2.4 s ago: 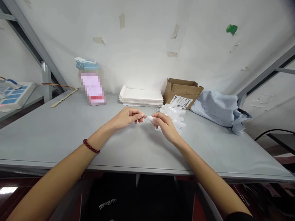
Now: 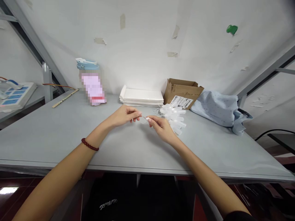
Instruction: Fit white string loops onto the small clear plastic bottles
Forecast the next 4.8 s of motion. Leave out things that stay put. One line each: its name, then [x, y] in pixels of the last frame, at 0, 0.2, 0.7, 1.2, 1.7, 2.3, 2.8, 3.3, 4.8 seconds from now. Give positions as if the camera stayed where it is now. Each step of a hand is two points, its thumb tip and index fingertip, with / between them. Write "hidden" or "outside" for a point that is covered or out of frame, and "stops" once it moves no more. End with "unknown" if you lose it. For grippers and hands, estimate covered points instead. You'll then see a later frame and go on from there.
small clear plastic bottle with string loop: [150, 120] [150, 122] [135, 119] [130, 121] hidden hidden hidden hidden hidden
small clear plastic bottle with string loop: hidden hidden [157, 125] [155, 122] [151, 118] [150, 119] stops
left hand: [143, 113]/[140, 119] [146, 119]/[143, 123] [128, 117]/[124, 121] [126, 122]/[118, 121] [135, 119]/[131, 121] [139, 117]/[137, 122] [142, 117]/[138, 122] stops
right hand: [149, 119]/[144, 123] [148, 120]/[145, 125] [155, 118]/[156, 119] [156, 124]/[155, 121] [153, 120]/[150, 117] [152, 122]/[148, 118] stops

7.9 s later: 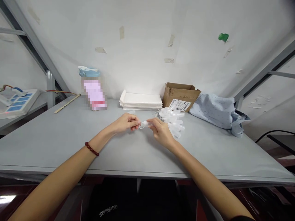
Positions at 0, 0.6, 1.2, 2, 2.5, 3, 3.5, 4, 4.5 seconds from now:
small clear plastic bottle with string loop: [147, 123] [148, 123] [148, 126] [129, 116] [133, 117] [134, 118] [135, 117] [130, 118] hidden
small clear plastic bottle with string loop: hidden hidden hidden hidden [171, 134] [171, 134] [171, 134] [169, 135] [165, 126]
left hand: [143, 124]/[138, 129] [142, 120]/[139, 127] [143, 122]/[139, 128] [125, 111]/[122, 116] [127, 116]/[125, 118] [129, 117]/[130, 118] [130, 117]/[129, 120] [122, 115]/[122, 118] [133, 115]/[133, 118]
right hand: [151, 126]/[146, 124] [151, 124]/[147, 122] [150, 126]/[146, 124] [159, 118]/[159, 121] [165, 121]/[165, 122] [169, 131]/[173, 131] [173, 132]/[179, 136] [173, 138]/[177, 139] [165, 124]/[170, 130]

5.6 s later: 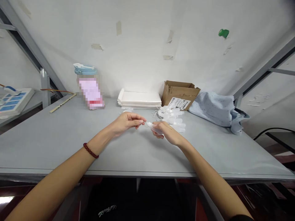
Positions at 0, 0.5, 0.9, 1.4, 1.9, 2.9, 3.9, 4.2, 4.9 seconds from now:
small clear plastic bottle with string loop: [153, 126] [153, 126] [153, 126] [153, 128] [153, 132] [153, 128] [147, 124] [150, 127] [146, 121]
left hand: [144, 122]/[146, 122] [143, 122]/[145, 121] [143, 122]/[145, 121] [143, 125]/[142, 124] [143, 130]/[141, 129] [145, 125]/[143, 128] [143, 119]/[138, 125] [146, 124]/[141, 129] [139, 120]/[137, 124]
right hand: [154, 126]/[158, 134] [154, 126]/[158, 133] [154, 126]/[159, 133] [152, 128]/[155, 136] [153, 130]/[153, 139] [151, 128]/[153, 135] [145, 126]/[149, 126] [148, 127]/[151, 128] [150, 127]/[152, 120]

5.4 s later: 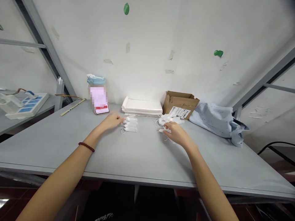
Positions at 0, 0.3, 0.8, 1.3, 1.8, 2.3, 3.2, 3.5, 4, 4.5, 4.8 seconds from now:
small clear plastic bottle with string loop: [165, 131] [163, 132] [155, 127] [153, 129] [151, 131] [151, 131] [151, 132] [151, 133] [151, 133] [152, 130] [151, 130]
left hand: [127, 118]/[120, 124] [126, 116]/[117, 121] [140, 131]/[145, 124] [143, 128]/[142, 131] [143, 129]/[143, 134] [145, 129]/[143, 135] [145, 129]/[142, 135] [144, 130]/[142, 136] [145, 131]/[144, 135] [144, 127]/[144, 128] [144, 126]/[143, 128]
right hand: [164, 131]/[163, 128] [167, 134]/[163, 132] [155, 131]/[153, 129] [153, 133]/[152, 134] [151, 134]/[149, 136] [151, 135]/[149, 136] [150, 135]/[150, 138] [150, 135]/[149, 139] [149, 134]/[151, 140] [150, 131]/[153, 137] [150, 131]/[152, 137]

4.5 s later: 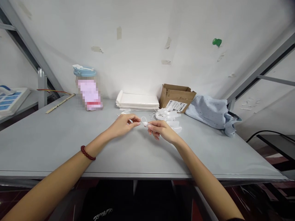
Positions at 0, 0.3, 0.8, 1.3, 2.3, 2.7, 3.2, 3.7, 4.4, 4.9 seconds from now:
small clear plastic bottle with string loop: [149, 125] [149, 125] [150, 127] [150, 122] [129, 117] hidden hidden hidden hidden hidden
small clear plastic bottle with string loop: hidden hidden hidden hidden hidden [172, 123] [171, 115] [156, 120] [153, 123] [153, 123]
left hand: [141, 122]/[141, 123] [141, 121]/[140, 123] [142, 125]/[143, 128] [138, 121]/[139, 123] [124, 111]/[124, 116] [128, 115]/[127, 120] [135, 120]/[134, 125] [147, 125]/[146, 128] [145, 127]/[142, 133] [145, 127]/[142, 133]
right hand: [148, 126]/[150, 132] [147, 126]/[150, 132] [149, 126]/[153, 132] [156, 119]/[155, 120] [172, 128]/[172, 123] [173, 124]/[171, 122] [174, 113]/[172, 116] [159, 115]/[157, 119] [156, 118]/[155, 122] [156, 118]/[156, 122]

